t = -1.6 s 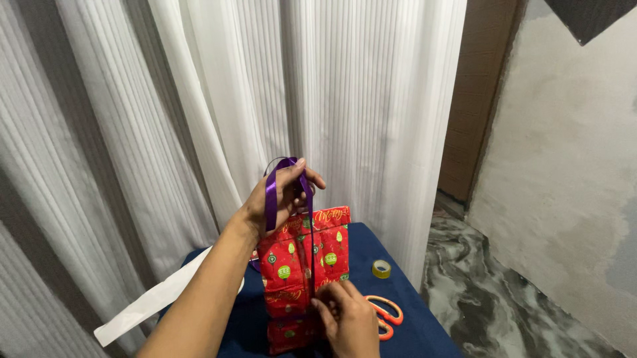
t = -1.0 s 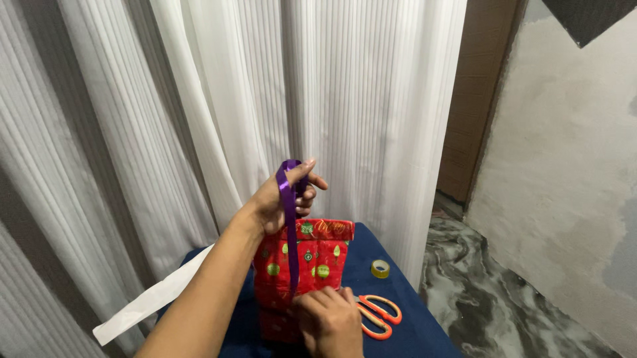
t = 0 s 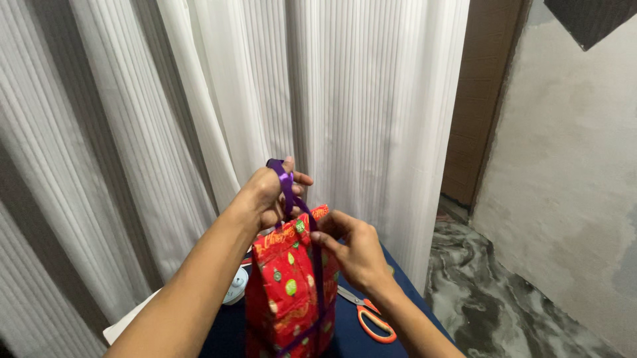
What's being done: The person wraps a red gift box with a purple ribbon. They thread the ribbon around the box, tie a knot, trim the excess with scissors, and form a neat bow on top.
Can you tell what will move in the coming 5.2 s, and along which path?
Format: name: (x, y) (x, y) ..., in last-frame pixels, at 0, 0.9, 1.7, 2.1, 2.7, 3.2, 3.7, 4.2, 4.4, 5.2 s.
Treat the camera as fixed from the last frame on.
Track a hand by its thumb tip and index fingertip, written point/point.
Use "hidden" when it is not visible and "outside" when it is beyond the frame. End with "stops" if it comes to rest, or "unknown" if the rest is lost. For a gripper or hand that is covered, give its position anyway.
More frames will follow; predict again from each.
red wrapped gift box: (294, 288) (337, 295) (344, 293) (353, 289) (342, 301) (338, 301) (343, 303) stops
purple satin ribbon: (297, 202) (319, 172) (335, 202) (347, 202) (332, 201) (324, 207) (326, 210) (333, 219) (331, 219) (344, 217)
left hand: (287, 158)/(306, 182) (322, 135)/(319, 130) (257, 208)/(259, 208) (310, 328)/(304, 316) (326, 190)/(326, 209) (331, 215)/(319, 218) (325, 216)/(324, 222) (314, 243)/(337, 232) (333, 240)/(344, 237) (337, 230)/(336, 219)
right hand: (315, 234)/(319, 233) (322, 210)/(318, 199) (337, 194)/(332, 196) (350, 185)/(341, 194) (331, 190)/(328, 192) (327, 203)/(320, 195) (326, 204)/(315, 201) (341, 193)/(335, 198) (347, 182)/(341, 191) (342, 187)/(342, 203)

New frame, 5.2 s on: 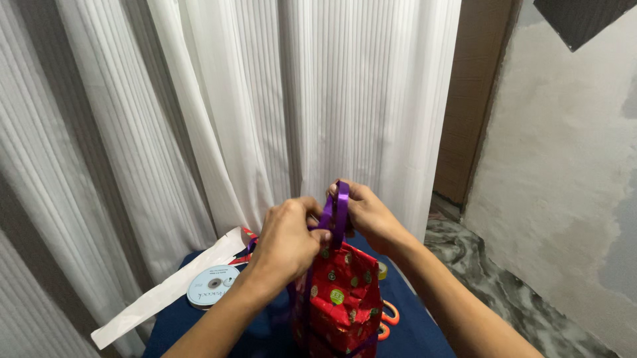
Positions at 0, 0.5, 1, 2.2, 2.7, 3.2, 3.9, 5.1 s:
red wrapped gift box: (336, 303) (333, 304) (333, 299) (310, 285) (311, 282) (312, 278) (308, 274) (308, 284)
purple satin ribbon: (333, 219) (328, 222) (313, 235) (304, 236) (305, 236) (303, 234) (297, 236) (300, 229)
orange-handled scissors: (388, 317) (388, 317) (388, 317) (388, 317) (388, 317) (363, 301) (353, 262) (353, 262)
left hand: (326, 232)/(326, 221) (319, 233)/(321, 224) (323, 222)/(318, 220) (312, 213)/(310, 214) (314, 214)/(310, 216) (314, 212)/(309, 219) (311, 214)/(306, 221) (307, 210)/(305, 215)
right hand: (331, 189)/(331, 205) (339, 203)/(329, 220) (385, 354)/(352, 301) outside (256, 348)/(247, 338) (354, 306)/(354, 292) (364, 271)/(364, 262) (313, 221)/(317, 213)

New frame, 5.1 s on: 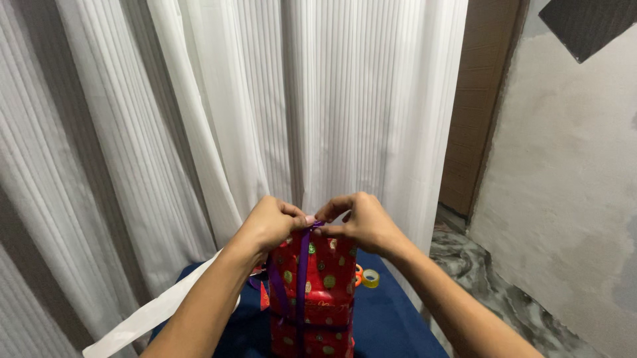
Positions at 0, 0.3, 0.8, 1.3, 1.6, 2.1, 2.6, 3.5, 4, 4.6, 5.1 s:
purple satin ribbon: (306, 239) (305, 242) (310, 226) (310, 228) (308, 229) (309, 231) (314, 230) (310, 245) (310, 245) (313, 234) (309, 240)
left hand: (313, 220)/(310, 224) (313, 224)/(306, 224) (308, 225)/(302, 221) (298, 233)/(291, 231) (295, 230)/(288, 229) (301, 235)/(296, 234) (306, 240)/(300, 240) (314, 236)/(315, 226) (312, 236)/(313, 224) (311, 241)/(311, 220) (310, 233)/(309, 226)
right hand: (318, 231)/(323, 223) (319, 226)/(324, 228) (320, 206)/(331, 211) (326, 208)/(334, 213) (324, 208)/(330, 215) (323, 201)/(328, 218) (330, 201)/(332, 217) (327, 208)/(326, 222) (320, 227)/(316, 226) (319, 220)/(328, 231) (318, 223)/(328, 234)

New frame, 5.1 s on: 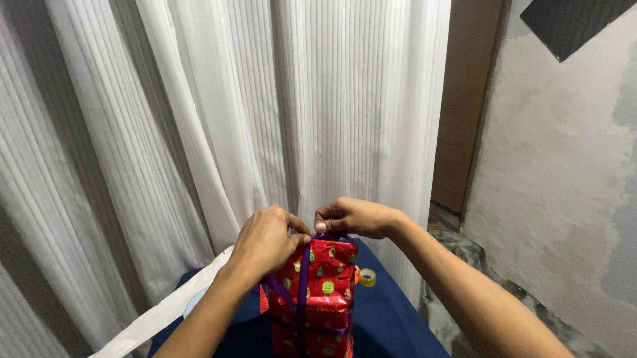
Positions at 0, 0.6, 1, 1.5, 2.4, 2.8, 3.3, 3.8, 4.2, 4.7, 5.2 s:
purple satin ribbon: (307, 245) (310, 236) (311, 236) (310, 234) (312, 236) (309, 234) (310, 231) (307, 228) stops
left hand: (307, 238)/(306, 231) (293, 242)/(286, 236) (286, 241)/(284, 236) (294, 235)/(291, 235) (300, 228)/(295, 237) (303, 217)/(308, 220) (306, 214)/(305, 217) stops
right hand: (315, 228)/(325, 238) (318, 224)/(330, 232) (320, 224)/(332, 232) (319, 222)/(331, 230) (319, 225)/(335, 235) (330, 203)/(343, 225) (329, 188)/(327, 212) (323, 212)/(316, 209) (319, 210)/(312, 208) (319, 213)/(308, 204) (320, 213)/(307, 202)

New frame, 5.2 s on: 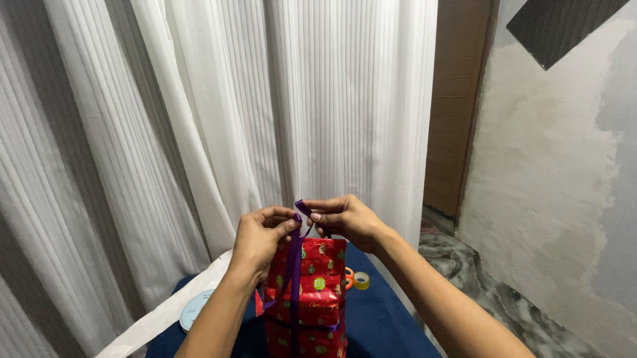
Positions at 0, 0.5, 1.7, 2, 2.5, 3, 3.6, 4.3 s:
left hand: (297, 222)/(298, 216) (300, 224)/(304, 219) (301, 227)/(300, 216) (299, 224)/(304, 219) (301, 226)/(303, 231) (295, 220)/(302, 227) (300, 226)/(302, 233) (303, 224)/(305, 228)
right hand: (314, 217)/(301, 206) (309, 221)/(318, 213) (303, 212)/(304, 219) (302, 207)/(307, 209) (304, 218)/(310, 212) (307, 224)/(310, 218) (310, 228)/(307, 224) (315, 242)/(315, 230)

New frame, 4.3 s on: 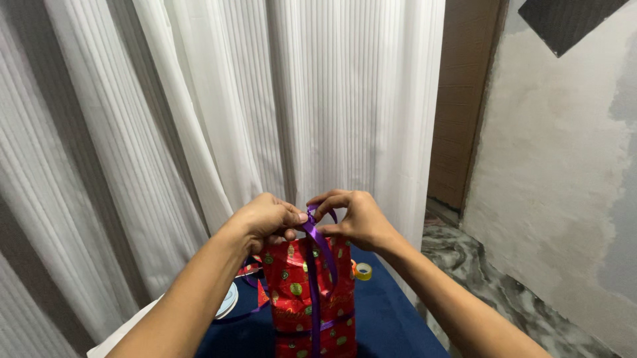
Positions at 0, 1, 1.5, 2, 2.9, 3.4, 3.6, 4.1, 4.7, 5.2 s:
purple satin ribbon: (310, 226) (312, 223) (308, 228) (311, 234) (309, 236) (313, 239) (313, 243) (313, 238) (307, 233) (314, 230)
left hand: (305, 217)/(307, 221) (305, 210)/(303, 213) (300, 203)/(290, 214) (308, 205)/(292, 217) (264, 195)/(278, 205) (313, 280)/(285, 255) (305, 275)/(284, 260) (314, 293)/(274, 284) (259, 336)/(273, 317) (278, 304)/(264, 302)
right hand: (318, 235)/(318, 223) (324, 228)/(328, 230) (321, 228)/(329, 238) (323, 247)/(333, 252) (357, 230)/(357, 221) (322, 271)/(337, 230) (320, 266)/(333, 240) (332, 259)/(346, 226) (339, 314)/(333, 296) (362, 285)/(353, 269)

